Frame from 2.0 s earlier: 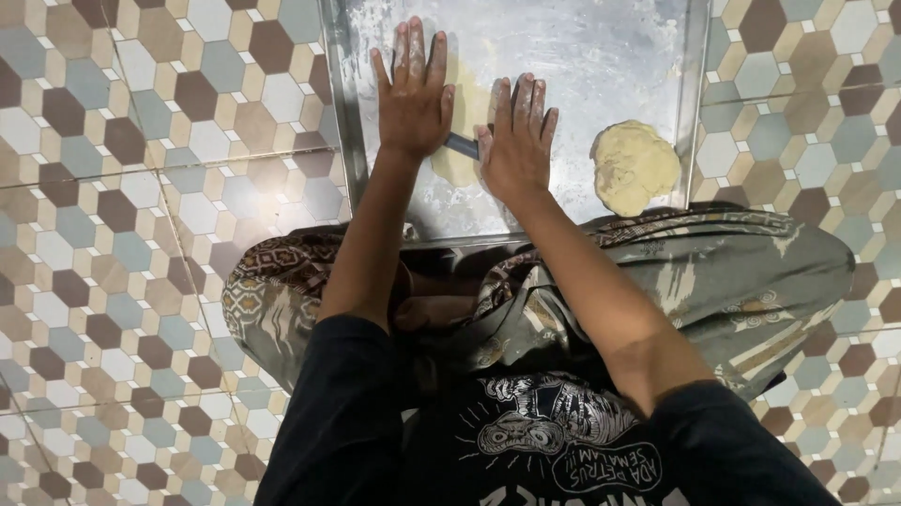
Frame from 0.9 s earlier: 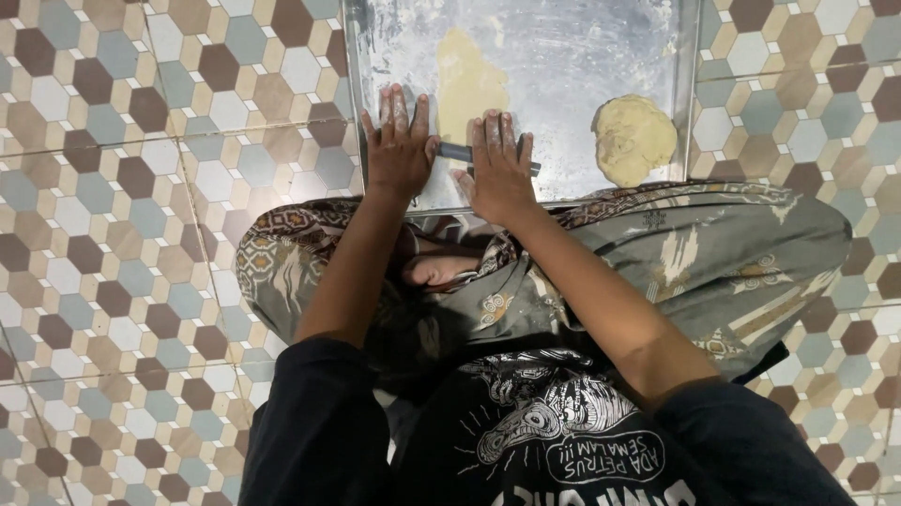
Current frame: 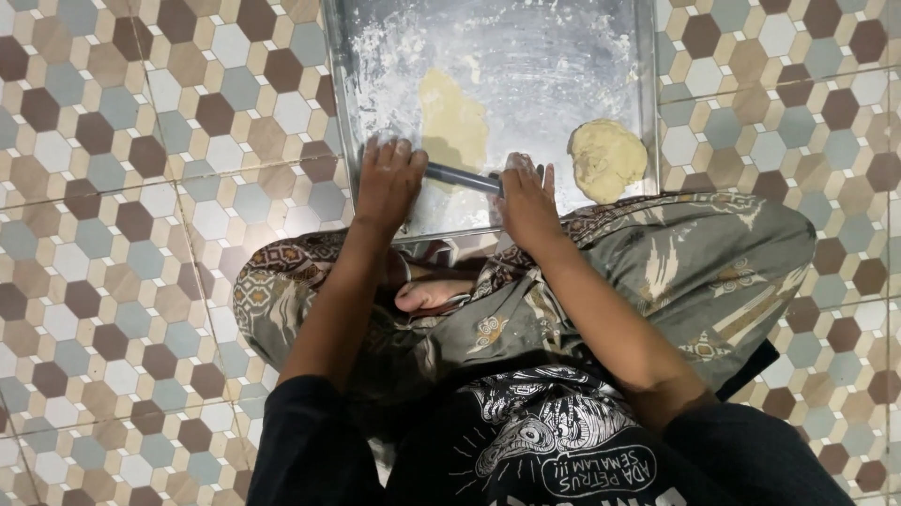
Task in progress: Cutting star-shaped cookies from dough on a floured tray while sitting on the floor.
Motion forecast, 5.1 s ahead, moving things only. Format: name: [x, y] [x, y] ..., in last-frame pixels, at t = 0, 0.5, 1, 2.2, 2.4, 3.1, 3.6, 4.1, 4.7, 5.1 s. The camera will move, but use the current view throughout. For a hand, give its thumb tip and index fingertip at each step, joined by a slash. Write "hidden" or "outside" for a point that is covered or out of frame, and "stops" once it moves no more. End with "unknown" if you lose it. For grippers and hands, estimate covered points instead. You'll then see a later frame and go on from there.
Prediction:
gray pipe rolling pin: [462, 177] [464, 154] [467, 143] [435, 172] [435, 171] [449, 147] [456, 142] [472, 127] [486, 121] [519, 114]
left hand: [413, 171]/[416, 160] [475, 137]/[463, 98] [489, 122]/[489, 86] [449, 147]/[438, 107] [462, 134]/[452, 93] [510, 112]/[502, 69] [486, 126]/[486, 87] [531, 101]/[526, 55] [441, 98]/[433, 66] [421, 113]/[414, 85]
right hand: [496, 200]/[504, 182] [487, 191]/[510, 155] [525, 158]/[561, 127] [476, 204]/[485, 194] [476, 200]/[486, 191] [484, 197]/[490, 181] [487, 186]/[498, 176] [495, 185]/[505, 170] [506, 169]/[516, 133] [531, 162]/[540, 146]

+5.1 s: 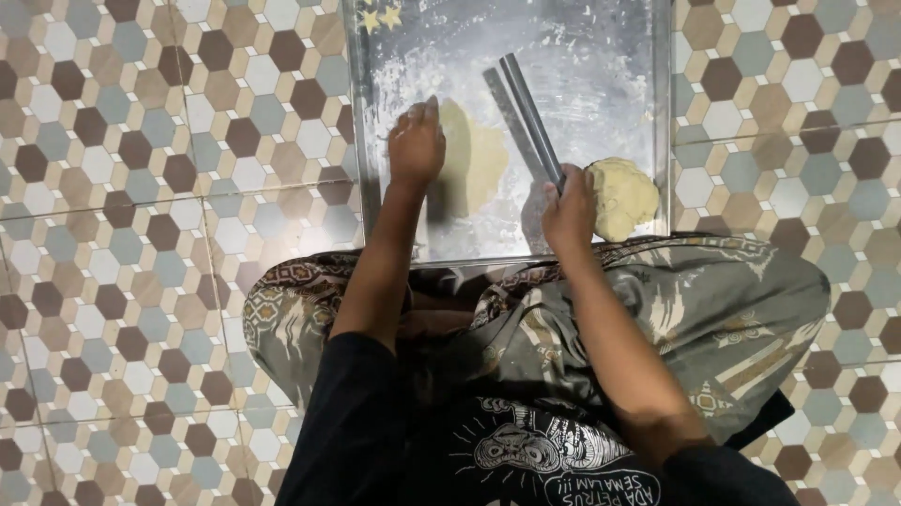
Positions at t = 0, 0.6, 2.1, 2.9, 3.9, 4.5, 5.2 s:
gray pipe rolling pin: [541, 138] [583, 151] [586, 144] [582, 143] [586, 138] [568, 151] [571, 136]
left hand: [440, 131]/[434, 102] [448, 109]/[448, 99] [451, 114]/[450, 107] [455, 125]/[462, 122] [460, 143]/[458, 117] [430, 257]/[416, 234] [480, 213]/[483, 194]
right hand: [550, 187]/[560, 171] [577, 214]/[584, 199] [578, 212]/[585, 194] [576, 203]/[581, 194] [582, 199]/[585, 191] [561, 189]/[582, 174] [570, 184]/[591, 154]

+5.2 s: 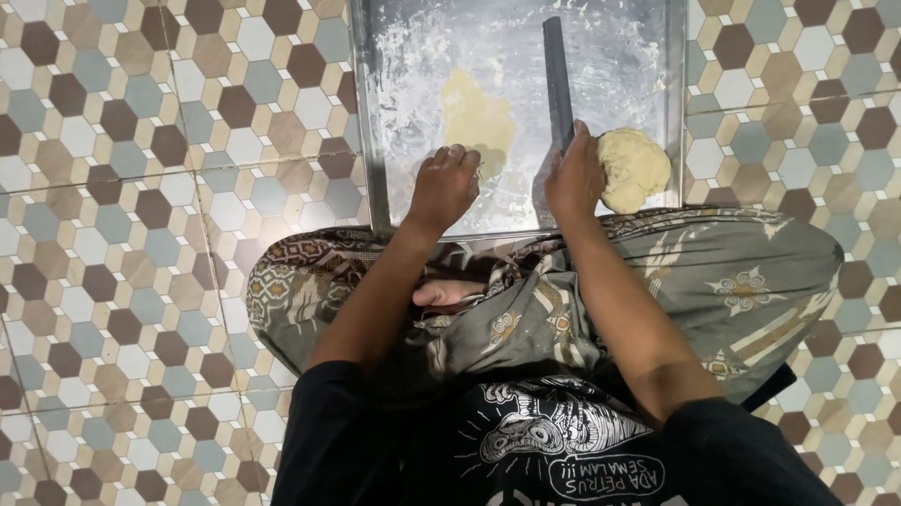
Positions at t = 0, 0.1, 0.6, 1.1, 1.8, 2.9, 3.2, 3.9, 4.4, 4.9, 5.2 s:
gray pipe rolling pin: [560, 101] [560, 99] [552, 92] [554, 94] [554, 94] [554, 94] [554, 94] [554, 94] [554, 94] [579, 82] [570, 80]
left hand: [469, 180]/[473, 160] [471, 183]/[473, 155] [466, 183]/[457, 167] [453, 189]/[455, 163] [457, 183]/[458, 165] [450, 181]/[456, 161] [455, 181]/[458, 166] [459, 174]/[461, 178] [460, 173]/[461, 179] [462, 181]/[465, 170] [462, 179]/[463, 167]
right hand: [557, 154]/[579, 123] [558, 154]/[579, 121] [538, 158]/[557, 116] [501, 178]/[491, 145] [487, 184]/[475, 151] [477, 180]/[472, 151] [484, 178]/[472, 151] [483, 179]/[476, 164] [490, 175]/[486, 157] [567, 132]/[589, 102] [574, 123]/[594, 85]

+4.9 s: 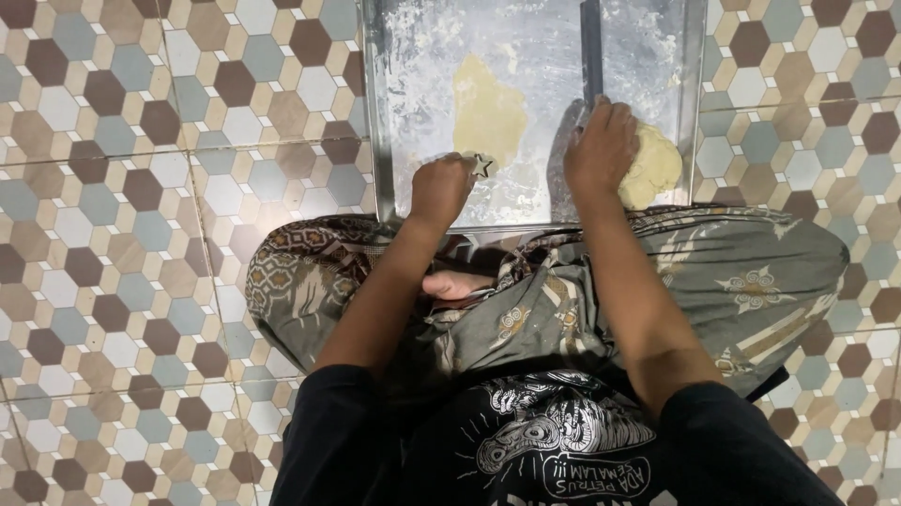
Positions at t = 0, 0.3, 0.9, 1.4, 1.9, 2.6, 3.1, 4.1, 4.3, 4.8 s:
gray pipe rolling pin: [593, 84] [584, 82] [496, 163] [483, 162] [482, 163] [486, 155] [474, 167] [476, 171] [534, 109] [592, 113]
left hand: [468, 181]/[471, 170] [468, 179]/[470, 167] [468, 179]/[469, 164] [468, 181]/[469, 169] [469, 182]/[469, 169] [460, 172]/[455, 149] [413, 143]/[411, 131] [420, 145]/[419, 140] [448, 156]/[439, 148] [472, 183]/[463, 167]
right hand: [575, 134]/[599, 105] [583, 125]/[605, 88] [513, 199]/[514, 159] [507, 190]/[500, 156] [508, 188]/[502, 153] [507, 188]/[504, 150] [506, 189]/[492, 157] [503, 192]/[493, 157] [535, 157]/[547, 115] [578, 167]/[597, 136]

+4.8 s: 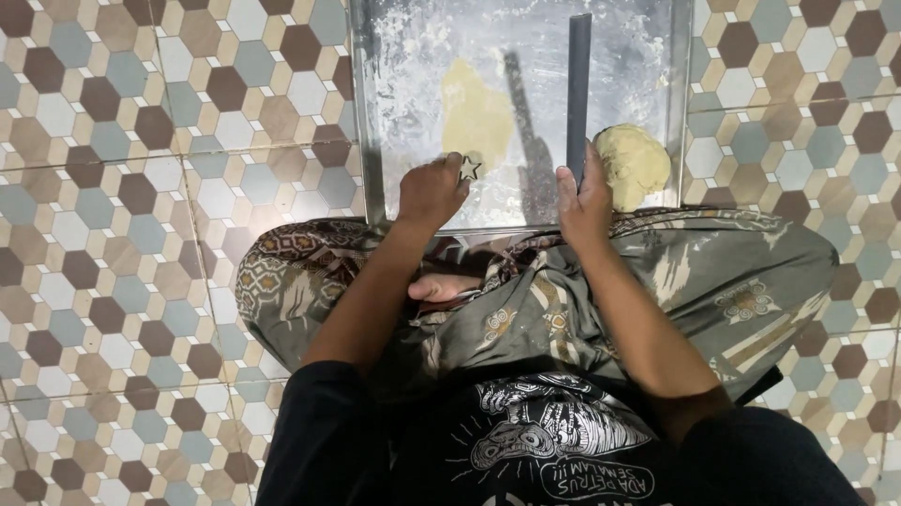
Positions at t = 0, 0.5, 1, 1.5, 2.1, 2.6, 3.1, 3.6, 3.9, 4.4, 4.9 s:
gray pipe rolling pin: [577, 112] [571, 111] [571, 110] [565, 107] [565, 105] [563, 106] [559, 105] [556, 106] [556, 105] [556, 105] [539, 116]
small metal star cookie cutter: [467, 169] [470, 167] [445, 146] [454, 150] stops
left hand: [462, 183]/[453, 167] [465, 180]/[458, 167] [449, 159]/[441, 143] [453, 165]/[443, 150] [448, 171]/[436, 146] [446, 170]/[439, 146] [444, 168]/[443, 148] [445, 168]/[443, 144] [450, 166]/[447, 145] [448, 167]/[446, 141] [436, 169]/[433, 144]
right hand: [566, 167]/[585, 135] [560, 163]/[575, 132] [561, 162]/[575, 131] [556, 162]/[568, 132] [557, 163]/[569, 133] [556, 162]/[567, 132] [553, 161]/[564, 132] [551, 162]/[563, 133] [550, 161]/[562, 131] [549, 162]/[561, 133] [538, 166]/[547, 134]

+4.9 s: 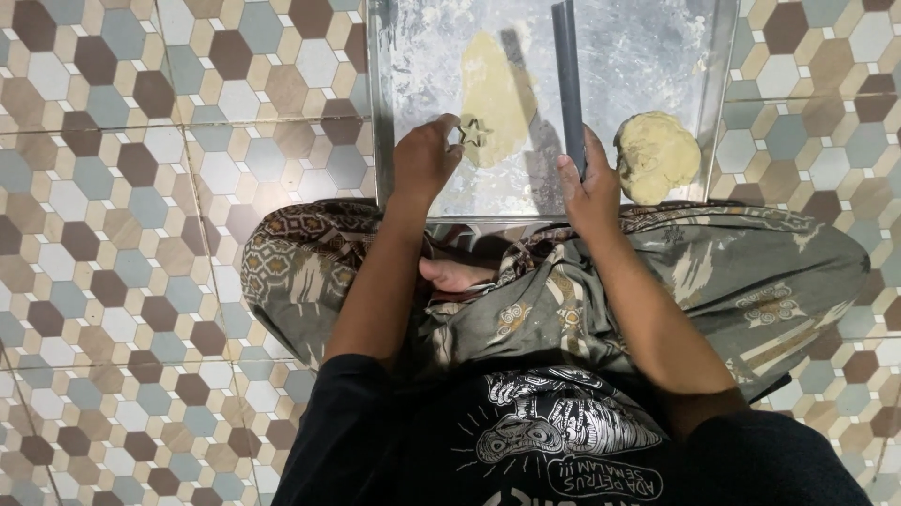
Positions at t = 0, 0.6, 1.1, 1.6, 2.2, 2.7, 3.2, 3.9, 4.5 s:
gray pipe rolling pin: [570, 100] [496, 135] [487, 141] stops
left hand: [455, 150]/[453, 123] [458, 143]/[461, 139] [457, 142]/[457, 139] [458, 141]/[457, 140] [456, 145]/[458, 142] [446, 132]/[445, 129] [467, 76]/[448, 44] [466, 82]/[455, 42] [466, 79]/[454, 37]
right hand: [565, 155]/[577, 120] [515, 174]/[514, 134] [509, 177]/[502, 141] [510, 174]/[504, 136] [513, 172]/[504, 135] [511, 172]/[509, 140] [503, 162]/[522, 150] [497, 158]/[515, 146] [496, 160]/[514, 146]

